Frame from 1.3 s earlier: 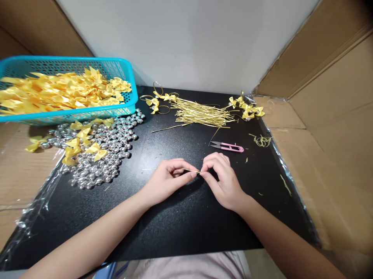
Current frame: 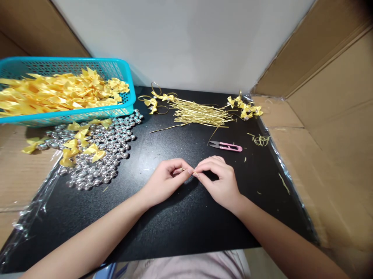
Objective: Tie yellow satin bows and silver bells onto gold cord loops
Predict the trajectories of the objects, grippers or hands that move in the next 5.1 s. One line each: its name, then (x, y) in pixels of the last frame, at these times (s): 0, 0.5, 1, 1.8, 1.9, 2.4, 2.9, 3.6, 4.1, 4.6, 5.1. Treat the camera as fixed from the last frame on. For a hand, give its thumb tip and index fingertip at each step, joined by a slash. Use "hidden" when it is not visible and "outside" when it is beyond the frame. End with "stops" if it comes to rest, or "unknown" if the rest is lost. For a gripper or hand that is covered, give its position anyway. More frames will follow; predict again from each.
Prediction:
pink thread snips: (226, 146) (226, 146) (226, 146) (226, 146) (226, 146) (226, 146) (222, 145) (210, 154) (197, 166) stops
gold cord: (193, 172) (193, 172) (192, 172) (193, 169) (193, 169) (194, 170) (192, 167) (189, 160) (192, 164) stops
left hand: (195, 170)/(192, 179) (197, 171)/(192, 179) (196, 171)/(191, 179) (193, 169)/(188, 177) (192, 168)/(188, 177) (192, 170)/(188, 178) (191, 168)/(187, 176) (187, 162)/(188, 166) (191, 165)/(192, 169) stops
right hand: (194, 171)/(195, 176) (194, 171)/(196, 176) (194, 172)/(197, 177) (202, 165)/(202, 167) (208, 160)/(206, 156) (199, 167)/(197, 172) (218, 150)/(222, 137) (214, 154)/(209, 157) (201, 166)/(195, 171) stops

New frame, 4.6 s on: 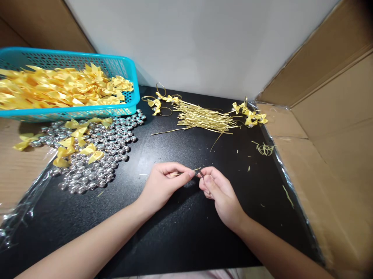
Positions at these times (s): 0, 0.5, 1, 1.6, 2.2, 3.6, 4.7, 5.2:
pink thread snips: (201, 176) (201, 175) (202, 175) (231, 156) (211, 126) (215, 118) stops
gold cord: (194, 170) (195, 171) (195, 171) (193, 171) (193, 176) (177, 185) hidden (263, 164)
left hand: (195, 174)/(194, 179) (196, 174)/(193, 180) (195, 174)/(193, 180) (194, 174)/(191, 180) (198, 181)/(192, 186) (147, 168)/(140, 170) (62, 178)/(65, 177) (89, 156)/(86, 153)
right hand: (204, 174)/(198, 179) (204, 174)/(198, 178) (205, 173)/(198, 178) (231, 155)/(221, 157) (206, 130)/(205, 126) (186, 136)/(184, 129) (142, 172)/(142, 178) (365, 113)/(330, 113)

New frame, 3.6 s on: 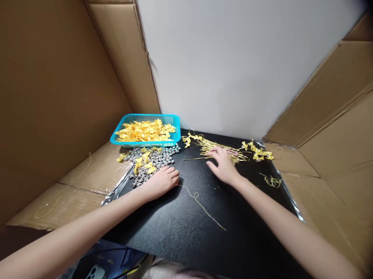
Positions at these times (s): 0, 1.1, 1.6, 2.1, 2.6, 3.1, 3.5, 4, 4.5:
gold cord: (198, 200) hidden (259, 184) (268, 205) (278, 225) (269, 231) (249, 203) (259, 209) (260, 210)
yellow satin bow: (150, 167) (150, 167) (151, 167) (151, 167) (151, 166) (151, 165) (211, 176) (220, 183) (223, 186)
left hand: (179, 182)/(174, 183) (138, 178)/(138, 178) (150, 169)/(147, 166) (149, 168)/(147, 169) (151, 168)/(150, 165) (152, 164)/(147, 164) (210, 174)/(204, 172) (219, 182)/(218, 183) (222, 184)/(218, 186)
right hand: (207, 162)/(206, 157) (177, 183)/(177, 187) (285, 154)/(282, 153) unknown

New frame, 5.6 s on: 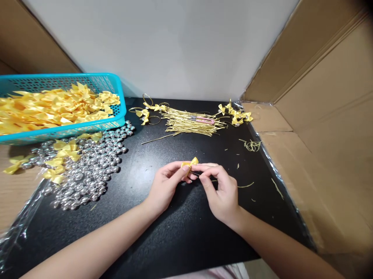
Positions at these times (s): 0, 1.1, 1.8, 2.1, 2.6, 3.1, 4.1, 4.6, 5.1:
gold cord: (242, 187) (240, 186) (210, 177) (208, 183) (241, 186) stops
yellow satin bow: (190, 164) (195, 174) (191, 170) (189, 175) (187, 169) (188, 169) (190, 167) (190, 170) (194, 180)
left hand: (191, 168)/(195, 166) (189, 167)/(192, 165) (193, 168)/(189, 171) (194, 169)/(191, 174) (194, 169)/(192, 162) (194, 168)/(193, 164) (193, 167)/(199, 160) (192, 169)/(201, 162) (193, 181)/(201, 171)
right hand: (202, 175)/(201, 178) (201, 173)/(200, 187) (205, 166)/(205, 166) (202, 173)/(202, 173) (202, 179)/(200, 183) (201, 178)/(200, 182) (199, 176)/(197, 180) (200, 178)/(199, 184) (200, 183)/(202, 189)

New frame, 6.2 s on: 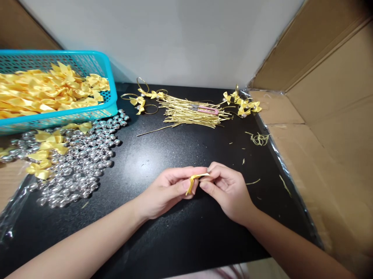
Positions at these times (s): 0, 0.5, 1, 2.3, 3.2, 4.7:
gold cord: (249, 184) (252, 183) (253, 183) (250, 184) (216, 181) (211, 182)
yellow satin bow: (194, 181) (195, 182) (197, 183) (192, 183) (197, 181) (197, 172)
right hand: (200, 183)/(207, 189) (201, 181)/(207, 190) (202, 181)/(210, 191) (197, 184)/(199, 187) (203, 183)/(205, 178) (209, 170)/(206, 158)

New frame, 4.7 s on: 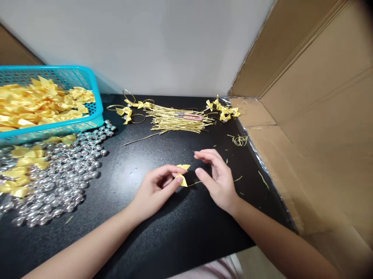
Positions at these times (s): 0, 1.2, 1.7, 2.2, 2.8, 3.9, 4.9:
gold cord: (197, 183) (202, 178) (228, 174) (235, 175) (185, 193) (190, 196) (197, 196)
yellow satin bow: (182, 174) (181, 176) (182, 176) (184, 180) (167, 173) stops
silver bell: hidden hidden hidden hidden hidden (174, 163) (188, 175)
left hand: (185, 179)/(186, 175) (185, 177)/(186, 171) (185, 176)/(187, 171) (185, 178)/(189, 174) (157, 164)/(164, 157) (178, 166)/(177, 159) (185, 179)/(187, 179)
right hand: (194, 172)/(189, 161) (221, 163)/(221, 165) (341, 165)/(350, 153) unknown

